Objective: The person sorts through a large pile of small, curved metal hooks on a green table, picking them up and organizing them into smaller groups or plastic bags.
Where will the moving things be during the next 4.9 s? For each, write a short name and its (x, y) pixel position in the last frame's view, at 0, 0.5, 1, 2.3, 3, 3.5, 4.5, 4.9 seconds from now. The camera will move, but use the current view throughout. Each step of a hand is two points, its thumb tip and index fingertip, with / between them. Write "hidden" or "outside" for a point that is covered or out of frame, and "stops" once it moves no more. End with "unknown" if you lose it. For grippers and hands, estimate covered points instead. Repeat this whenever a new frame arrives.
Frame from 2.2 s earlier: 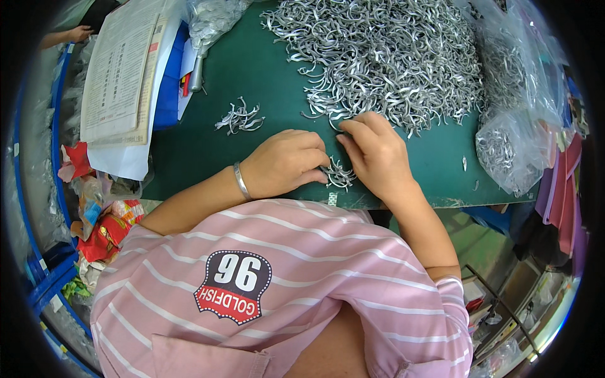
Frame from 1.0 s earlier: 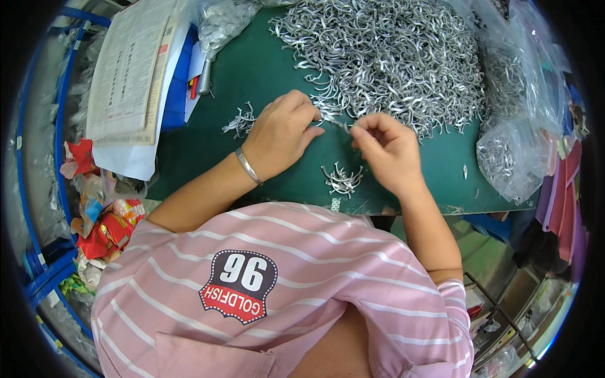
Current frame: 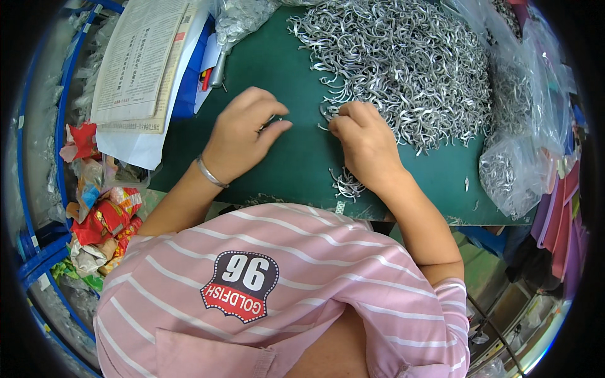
curved metal hook: (325, 128) (352, 163) (343, 174) hidden hidden hidden hidden hidden
curved metal hook: hidden (329, 118) (329, 118) (331, 139) (342, 151) hidden hidden hidden
curved metal hook: hidden hidden hidden hidden (355, 148) (364, 166) hidden hidden
curved metal hook: hidden hidden hidden hidden hidden hidden (380, 150) (366, 163)
left hand: (283, 125)/(282, 112) (336, 163)/(338, 154) (335, 174)/(337, 163) (321, 140)/(322, 134) (326, 160)/(325, 153) (344, 190)/(347, 167) (355, 146)/(365, 125) (363, 151)/(363, 150)
right hand: (342, 131)/(335, 124) (378, 146)/(367, 142) (363, 142)/(363, 138) (339, 145)/(347, 142) (362, 160)/(367, 158) (370, 178)/(372, 174) (385, 157)/(384, 156) (372, 169)/(381, 158)

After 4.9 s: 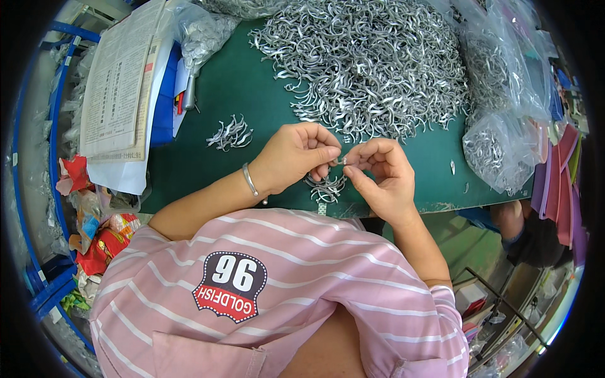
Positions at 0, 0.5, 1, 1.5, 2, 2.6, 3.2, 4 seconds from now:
curved metal hook: (340, 162) (332, 179) hidden hidden hidden hidden hidden hidden
curved metal hook: hidden (328, 125) (337, 152) hidden hidden hidden hidden hidden
curved metal hook: hidden hidden hidden hidden (323, 127) (338, 137) (334, 153) (326, 152)
left hand: (337, 150)/(337, 150) (320, 131)/(322, 126) (314, 132)/(319, 131) (307, 126)/(306, 112) (313, 136)/(311, 128) (307, 140)/(309, 137) (318, 146)/(322, 141) (311, 147)/(313, 142)
right hand: (347, 167)/(354, 154) (341, 182)/(338, 176) (350, 151)/(349, 143) (499, 146)/(505, 141) (346, 135)/(333, 121) (345, 151)/(346, 143) (343, 157)/(353, 140) (336, 154)/(335, 146)

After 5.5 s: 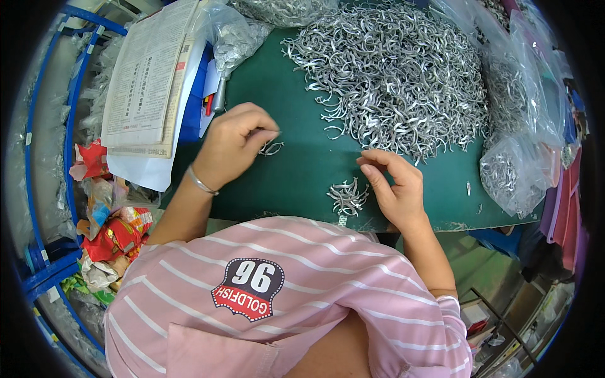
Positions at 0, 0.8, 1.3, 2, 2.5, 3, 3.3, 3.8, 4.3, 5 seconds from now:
curved metal hook: (333, 129) (349, 149) hidden hidden hidden hidden hidden hidden hidden hidden
curved metal hook: hidden hidden (342, 139) (270, 130) hidden hidden hidden hidden hidden hidden
curved metal hook: hidden hidden hidden hidden (340, 134) (341, 146) (351, 164) (349, 176) hidden hidden
curved metal hook: hidden hidden hidden hidden hidden hidden hidden hidden (353, 144) (359, 157)
left hand: (275, 136)/(275, 132) (334, 151)/(335, 146) (330, 144)/(332, 137) (268, 136)/(270, 129) (329, 143)/(328, 137) (333, 138)/(336, 138) (320, 125)/(322, 121) (332, 132)/(327, 127) (346, 145)/(352, 125) (345, 158)/(349, 146)
right hand: (362, 167)/(364, 153) (357, 155)/(358, 147) (521, 168)/(527, 165) (377, 149)/(377, 143) (375, 156)/(376, 150) (348, 156)/(345, 148) (350, 177)/(351, 171) (357, 179)/(360, 171) (353, 153)/(350, 148) (358, 164)/(366, 144)

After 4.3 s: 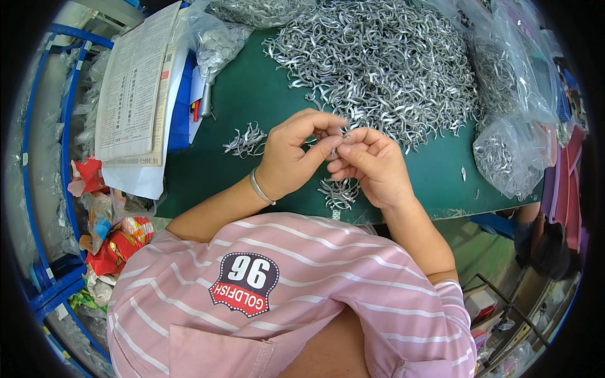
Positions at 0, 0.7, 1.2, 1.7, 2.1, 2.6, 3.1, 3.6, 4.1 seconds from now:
curved metal hook: (340, 138) (347, 150) (360, 164) hidden hidden hidden hidden hidden hidden
curved metal hook: hidden hidden (315, 142) (322, 135) (336, 152) hidden hidden hidden hidden
left hand: (334, 139)/(338, 119) (334, 153)/(336, 140) (303, 131)/(304, 120) (312, 143)/(314, 135) (325, 154)/(329, 148) (322, 147)/(325, 139) (335, 154)/(337, 148) (341, 158)/(348, 150) (319, 122)/(322, 113)
right hand: (341, 147)/(338, 142) (347, 158)/(353, 137) (366, 169)/(371, 162) (509, 154)/(517, 153) (341, 160)/(342, 147) (523, 157)/(527, 155) (359, 167)/(359, 152) (363, 162)/(364, 155) (520, 159)/(528, 154)

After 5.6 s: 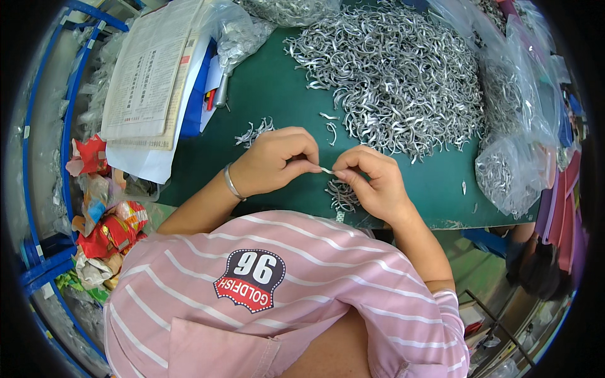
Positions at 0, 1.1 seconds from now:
curved metal hook: (327, 171) (361, 167)
left hand: (314, 166)/(311, 160) (318, 123)/(322, 116)
right hand: (341, 171)/(339, 165) (381, 159)/(373, 162)

